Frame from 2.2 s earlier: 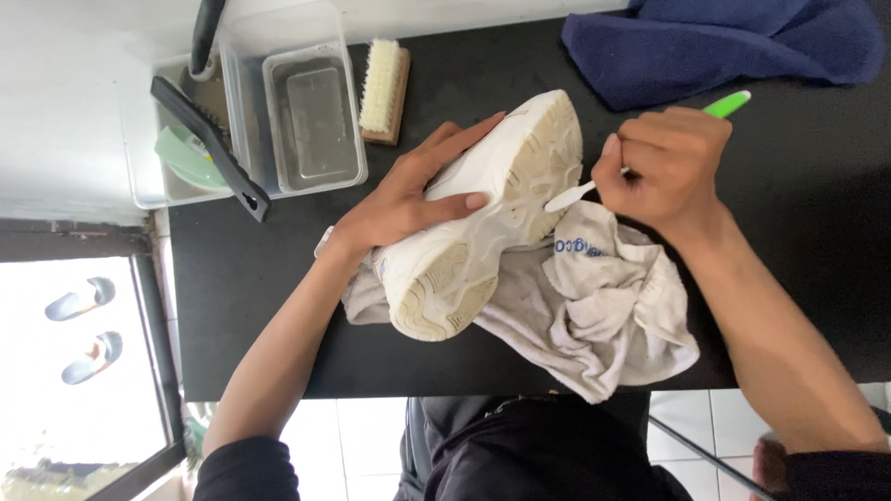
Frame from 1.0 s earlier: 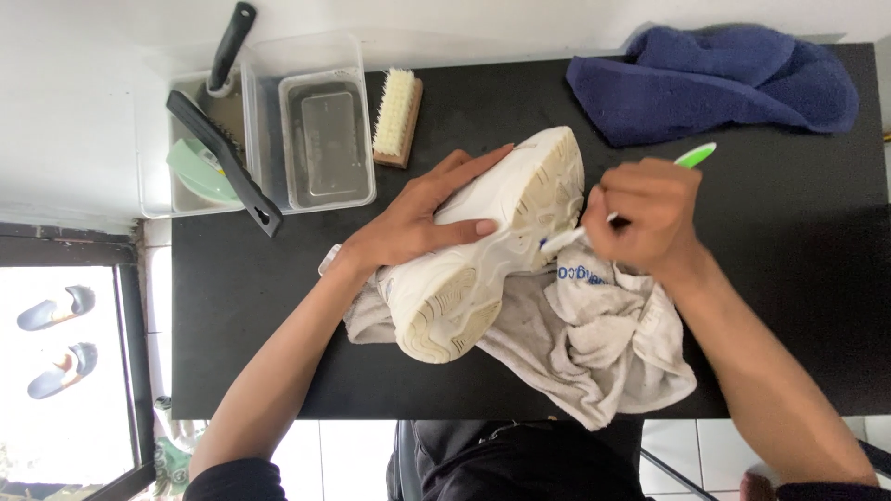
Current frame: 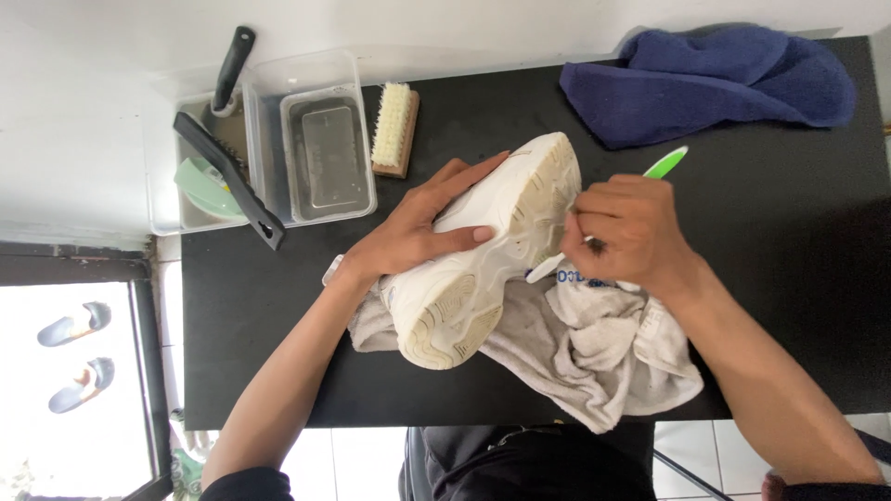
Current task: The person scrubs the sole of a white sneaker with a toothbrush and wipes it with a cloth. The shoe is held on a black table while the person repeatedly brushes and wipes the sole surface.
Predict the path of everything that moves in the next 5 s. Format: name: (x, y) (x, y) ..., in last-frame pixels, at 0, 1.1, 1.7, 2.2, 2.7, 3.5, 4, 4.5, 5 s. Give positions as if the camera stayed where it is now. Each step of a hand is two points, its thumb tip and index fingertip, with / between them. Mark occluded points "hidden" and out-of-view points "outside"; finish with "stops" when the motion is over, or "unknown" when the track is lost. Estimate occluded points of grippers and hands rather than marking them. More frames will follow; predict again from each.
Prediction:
white sneaker: (483, 250) (489, 249) (493, 246) (476, 269) stops
green and white toothbrush: (608, 214) (728, 205) (630, 216) (625, 231) (621, 212) (616, 225) (640, 198) (620, 209) (632, 200)
white cloth with blue lettering: (590, 337) (599, 299) (599, 313) stops
left hand: (488, 238)/(500, 161) (493, 233)/(509, 153) (547, 226)/(555, 117) (520, 254)/(565, 154) (516, 250)/(561, 156) (515, 255)/(556, 161) (521, 251)/(556, 156) (521, 251)/(559, 156) (520, 243)/(556, 150)
right hand: (570, 209)/(601, 248) (651, 203)/(668, 190) (566, 255)/(617, 255) (544, 278)/(612, 267) (547, 266)/(619, 250) (535, 275)/(582, 266) (551, 243)/(616, 240) (532, 252)/(616, 246) (540, 234)/(602, 232)

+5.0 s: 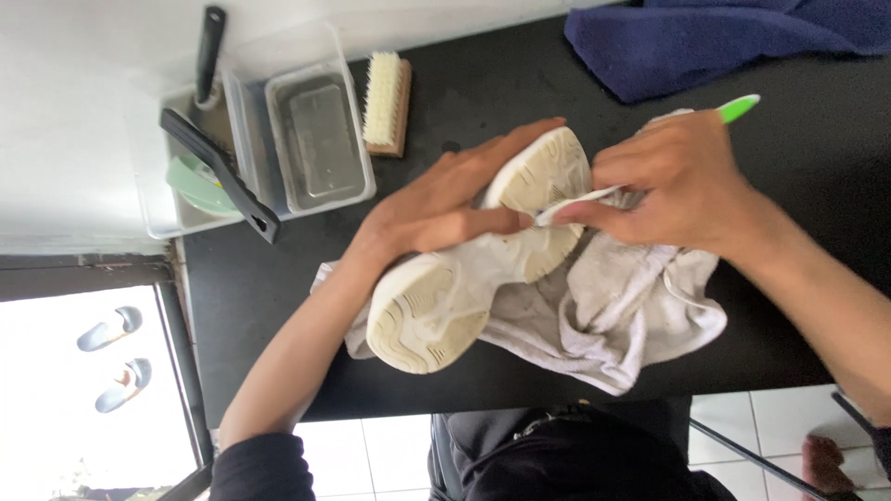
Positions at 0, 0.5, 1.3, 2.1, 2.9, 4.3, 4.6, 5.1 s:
white sneaker: (476, 253) (475, 252) (480, 259) (480, 252) (490, 244) stops
green and white toothbrush: (647, 166) (641, 173) (391, 50) (537, 83) (648, 171) (664, 161) (660, 167) (655, 168)
left hand: (524, 224)/(558, 118) (527, 219)/(564, 118) (528, 221)/(545, 161) (527, 216)/(551, 157) (542, 206)/(576, 111) stops
right hand: (547, 212)/(615, 204) (557, 223)/(648, 213) (365, 96)/(364, 108) (458, 96)/(511, 127) (558, 209)/(640, 215) (577, 212)/(660, 210) (566, 219)/(654, 219) (558, 218)/(647, 223)

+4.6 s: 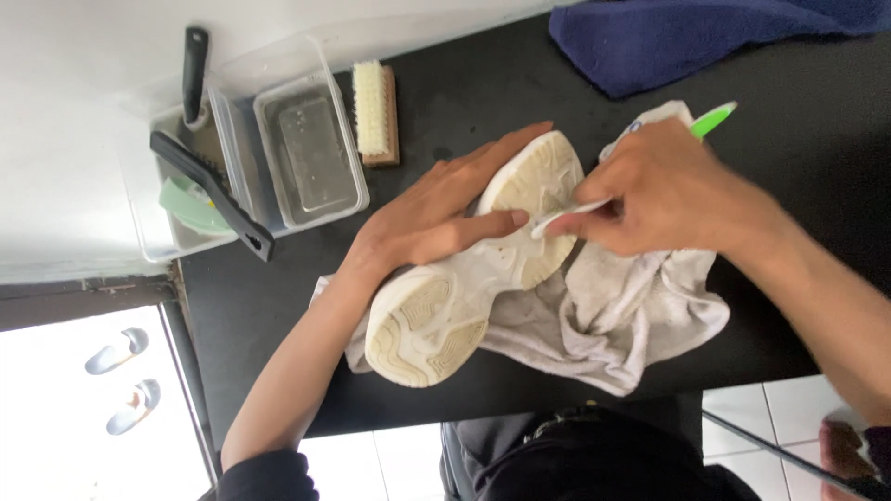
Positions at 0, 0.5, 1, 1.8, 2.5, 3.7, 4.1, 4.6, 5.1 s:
green and white toothbrush: (635, 174) (629, 176) (633, 175) (634, 128) (632, 133) (632, 120) (628, 120) (640, 107) (624, 133)
right hand: (547, 230)/(633, 226) (537, 229)/(626, 230) (530, 218)/(597, 219) (555, 199)/(605, 187) (561, 219)/(600, 196) (552, 200)/(590, 193) (554, 200)/(594, 189) (557, 196)/(593, 181) (551, 217)/(600, 195)

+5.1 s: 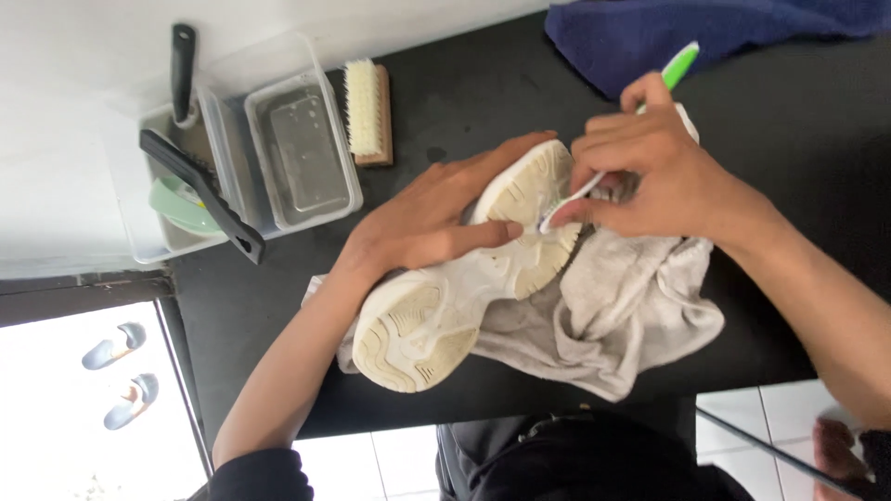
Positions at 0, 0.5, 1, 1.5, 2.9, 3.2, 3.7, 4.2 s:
green and white toothbrush: (621, 142) (646, 137) (662, 115) (652, 122) (630, 142) (644, 115) (634, 132) (663, 103)
right hand: (544, 227)/(595, 205) (570, 216)/(599, 195) (574, 199)/(621, 179) (554, 199)/(593, 182) (557, 228)/(599, 201) (572, 189)/(602, 173) (567, 218)/(595, 196) (573, 174)/(613, 156)

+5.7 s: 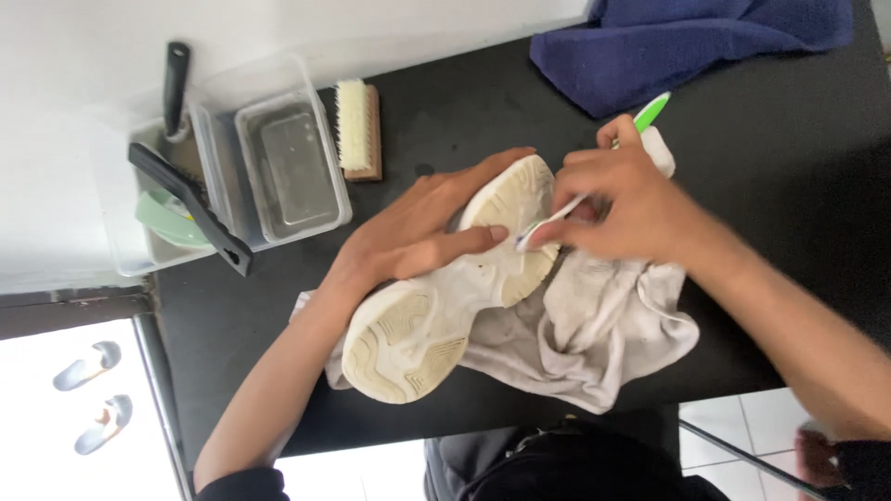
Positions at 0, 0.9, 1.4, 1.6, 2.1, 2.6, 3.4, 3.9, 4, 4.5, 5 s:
white sneaker: (452, 280) (462, 274) (461, 275) (461, 273) (463, 270) (460, 270) (465, 265) (467, 258) (466, 257) (476, 258) (466, 256)
green and white toothbrush: (594, 175) (604, 173) (599, 176) (621, 167) (627, 164) (621, 177) (720, 155) (725, 324) (747, 305) (770, 320) (608, 244)
white cloth with blue lettering: (588, 315) (588, 315) (588, 315) (588, 315) (588, 315) (588, 315) (588, 315) (588, 315) (624, 280) (663, 285) (599, 272)
left hand: (504, 233)/(535, 152) (509, 226)/(537, 147) (511, 231)/(537, 147) (509, 229)/(537, 147) (508, 221)/(538, 149) (505, 225)/(534, 142) (503, 215)/(533, 144) (507, 207)/(538, 132) (508, 206)/(538, 134) (514, 209)/(544, 134) (515, 209)/(543, 133)
right hand: (528, 255)/(565, 228) (530, 251)/(558, 227) (520, 255)/(566, 236) (543, 246)/(578, 220) (544, 239)/(583, 215) (529, 260)/(567, 237) (668, 159)/(648, 176) (662, 308)/(684, 268) (726, 300)/(698, 286) (685, 327)/(758, 254) (615, 235)/(598, 175)

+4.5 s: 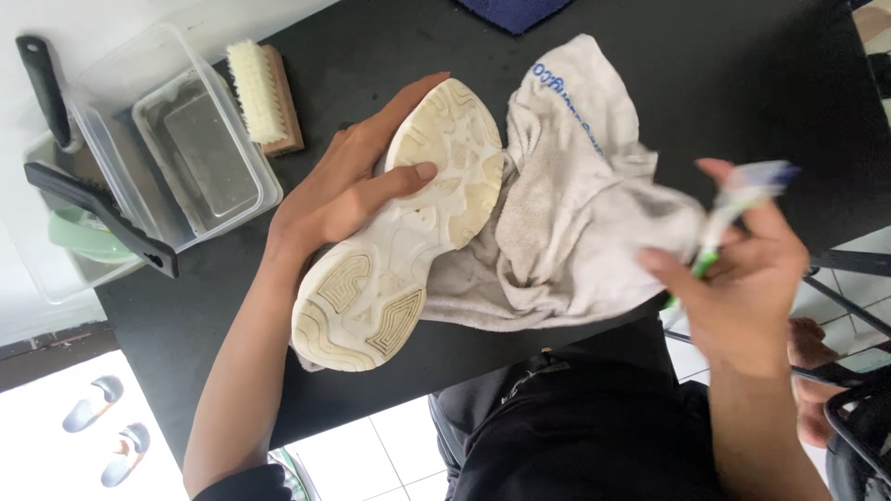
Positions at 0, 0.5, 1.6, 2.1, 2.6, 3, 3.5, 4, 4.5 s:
white sneaker: (402, 227) (392, 227) (391, 231) (389, 235) (392, 234) (390, 233) (387, 238) (386, 241) (374, 245)
green and white toothbrush: (716, 234) (539, 186) (565, 182) (575, 167) (565, 183) (559, 174) (559, 153) (567, 177) (563, 206)
white cloth with blue lettering: (564, 223) (481, 223) (443, 210) (452, 210) (427, 210) (429, 214) (440, 203) (447, 212) (417, 216)
left hand: (428, 167)/(449, 76) (430, 167)/(448, 76) (429, 168)/(441, 77) (428, 175)/(446, 83) (429, 173)/(450, 82) (425, 165)/(451, 80) (425, 176)/(450, 92) (422, 179)/(450, 94) (414, 174)/(441, 94)
right hand: (635, 258)/(698, 167) (548, 174)/(512, 112) (546, 185)/(479, 135) (484, 172)/(469, 114) (507, 180)/(466, 180) (520, 184)/(473, 175) (499, 166)/(478, 157) (510, 190)/(480, 176) (525, 228)/(476, 222)

